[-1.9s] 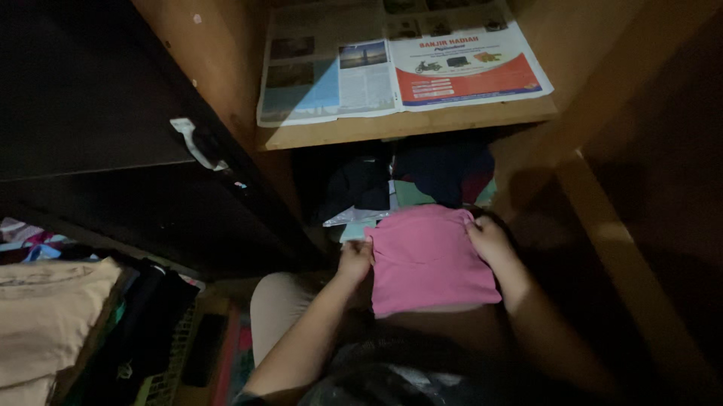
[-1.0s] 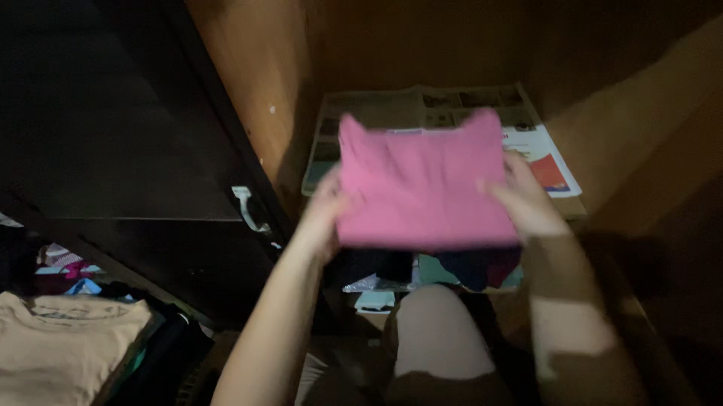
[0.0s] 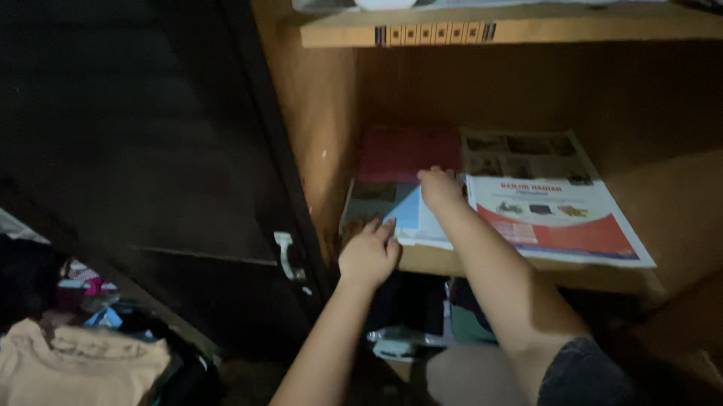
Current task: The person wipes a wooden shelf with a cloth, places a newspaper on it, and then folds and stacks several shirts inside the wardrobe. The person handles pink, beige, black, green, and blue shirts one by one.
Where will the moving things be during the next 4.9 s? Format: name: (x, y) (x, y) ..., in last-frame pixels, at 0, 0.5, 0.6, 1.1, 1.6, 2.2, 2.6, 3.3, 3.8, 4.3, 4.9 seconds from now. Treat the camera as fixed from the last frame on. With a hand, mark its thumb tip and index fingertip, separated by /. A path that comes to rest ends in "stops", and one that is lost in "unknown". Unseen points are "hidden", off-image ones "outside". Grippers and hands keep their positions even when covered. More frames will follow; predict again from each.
beige folded shirt: (79, 367) (79, 367) (79, 367) (79, 367) (79, 367) (79, 367) (101, 381) (108, 355) (207, 341) (448, 355) (484, 397)
left hand: (394, 240)/(392, 219) (394, 237)/(392, 216) (395, 237)/(393, 215) (395, 239)/(393, 218) (392, 249)/(393, 235) outside outside (90, 397)/(71, 387) (215, 376)/(195, 352) outside (439, 383)/(446, 382)
right hand: (428, 186)/(422, 183) (411, 181)/(419, 177) (410, 181)/(418, 177) (423, 205)/(429, 193) (502, 275)/(523, 251) (319, 389)/(310, 349) outside/(307, 379) outside (330, 371)/outside (499, 358)/(488, 326) (536, 390)/(539, 349)

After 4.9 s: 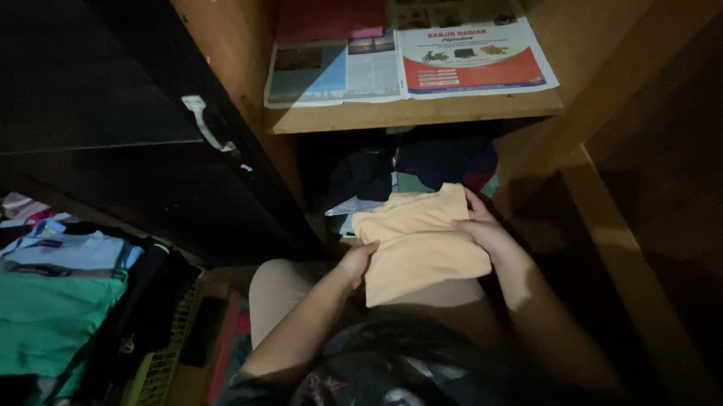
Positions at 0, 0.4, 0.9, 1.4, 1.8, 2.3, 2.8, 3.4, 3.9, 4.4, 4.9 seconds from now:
beige folded shirt: (420, 245) (427, 258) (423, 260) (426, 259) (424, 253) (425, 253) (429, 252) (433, 253) (433, 251) (420, 161) outside
left hand: (378, 239)/(387, 239) (375, 234)/(371, 229) (356, 214)/(358, 217) (376, 251)/(376, 261) (356, 248)/(364, 244) (364, 250)/(364, 252) (379, 253)/(379, 259) (382, 266)/(388, 269) (385, 255)/(396, 261) (345, 154)/(350, 145) outside
right hand: (456, 223)/(459, 192) (468, 221)/(462, 217) (463, 214)/(462, 213) (466, 233)/(463, 250) (462, 238)/(455, 235) (463, 239)/(459, 242) (464, 239)/(461, 241) (470, 240)/(464, 242) (479, 250)/(474, 238) (499, 166)/(495, 133) outside

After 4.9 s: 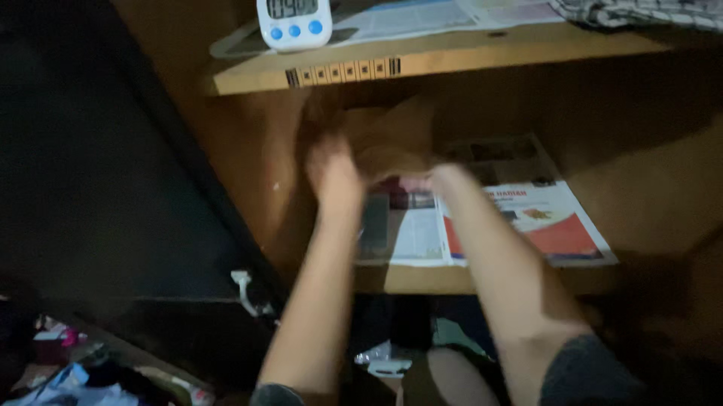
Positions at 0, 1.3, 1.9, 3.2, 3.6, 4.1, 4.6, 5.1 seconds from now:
pink folded shirt: (395, 184) (375, 192) (445, 258) (520, 357) (520, 357) (520, 357) (520, 357) (373, 276)
beige folded shirt: (378, 138) (367, 162) (438, 213) (436, 143) (427, 231) (433, 231) (434, 227) (419, 217)
left hand: (348, 168)/(335, 139) (349, 199)/(326, 170) (375, 242)/(384, 210) (366, 122)/(365, 123) (368, 243)/(361, 236) (373, 204)/(366, 209) (349, 259)/(345, 247) (347, 262)/(346, 247)
right hand: (416, 155)/(413, 144) (404, 168)/(402, 152) (489, 234)/(494, 202) (503, 111)/(494, 101) (485, 248)/(479, 240) (483, 214)/(492, 196) (423, 277)/(419, 236) (437, 251)/(426, 217)

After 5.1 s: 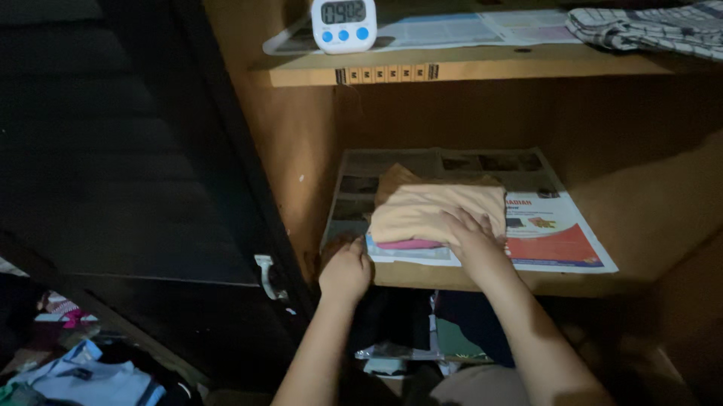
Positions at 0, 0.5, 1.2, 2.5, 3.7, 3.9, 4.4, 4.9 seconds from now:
pink folded shirt: (407, 244) (372, 196) (376, 191) hidden (387, 206) stops
beige folded shirt: (436, 212) (394, 169) (396, 165) (385, 191) stops
black folded shirt: hidden hidden hidden outside outside (385, 384) (611, 281) (389, 146)
left hand: (363, 251)/(362, 238) (364, 255)/(363, 240) (367, 254)/(366, 237) outside outside/(265, 381) outside/(386, 375) (391, 257)/(385, 236) (388, 258)/(382, 236)
right hand: (449, 248)/(441, 215) (400, 197)/(398, 188) (411, 190)/(414, 173) outside/(273, 379) (294, 404)/(260, 397) (402, 378)/(368, 353) (513, 261)/(531, 256) (395, 180)/(384, 151)

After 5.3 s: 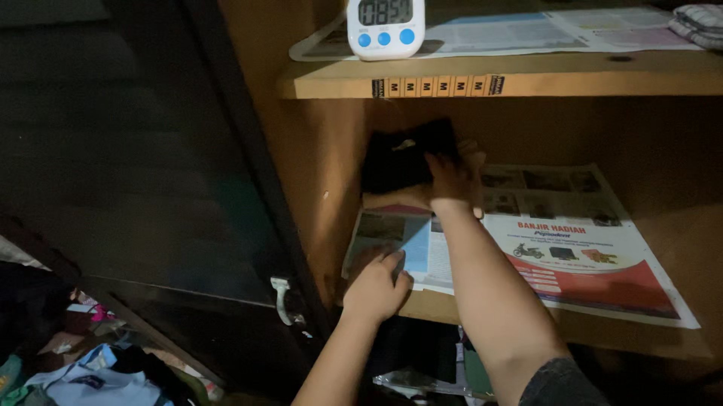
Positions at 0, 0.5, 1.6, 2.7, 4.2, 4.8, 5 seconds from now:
black folded shirt: (407, 157) (420, 162) (404, 187) stops
black folded shirt: outside outside outside outside (669, 340) (415, 152) (418, 149)
left hand: (406, 273)/(400, 250) (407, 273)/(401, 249) (395, 298)/(390, 294) outside (411, 274)/(401, 247) stops
right hand: (432, 182)/(430, 154) (421, 201)/(431, 156) (414, 296)/(418, 268) outside (524, 265)/(516, 276) (430, 174)/(424, 137) (439, 176)/(447, 146)

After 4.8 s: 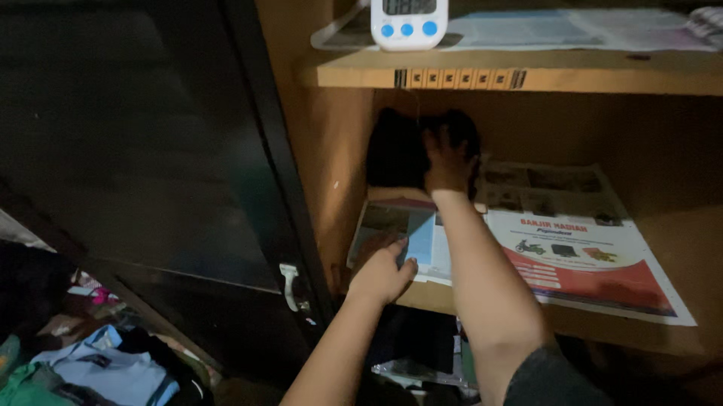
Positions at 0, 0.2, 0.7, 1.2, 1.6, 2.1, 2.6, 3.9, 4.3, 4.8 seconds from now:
pink folded shirt: (404, 203) (404, 203) (404, 203) (404, 203) (404, 203) (474, 208) (422, 197) (440, 201) (436, 213) (436, 213)
beige folded shirt: (401, 194) (401, 194) (401, 194) (401, 194) (401, 194) (394, 192) (402, 188) (437, 187) (425, 200) (425, 200)
black folded shirt: (400, 183) (400, 183) (400, 183) (400, 183) (400, 183) (416, 178) (417, 172) (427, 174) (424, 180) (424, 180)
left hand: (413, 265)/(403, 241) (415, 263)/(405, 238) (418, 263)/(405, 238) (413, 267)/(401, 243) (413, 267)/(402, 245) (415, 265)/(403, 239) (415, 242)/(405, 241) (398, 202)/(399, 177) (434, 263)/(422, 246) outside/(342, 379)
right hand: (432, 169)/(427, 132) (440, 171)/(449, 141) (428, 201)/(450, 150) (451, 201)/(462, 145) (455, 192)/(463, 154) (412, 201)/(412, 190) (435, 208)/(432, 198) (457, 190)/(490, 146) (460, 227)/(472, 218) (426, 350)/(441, 306)

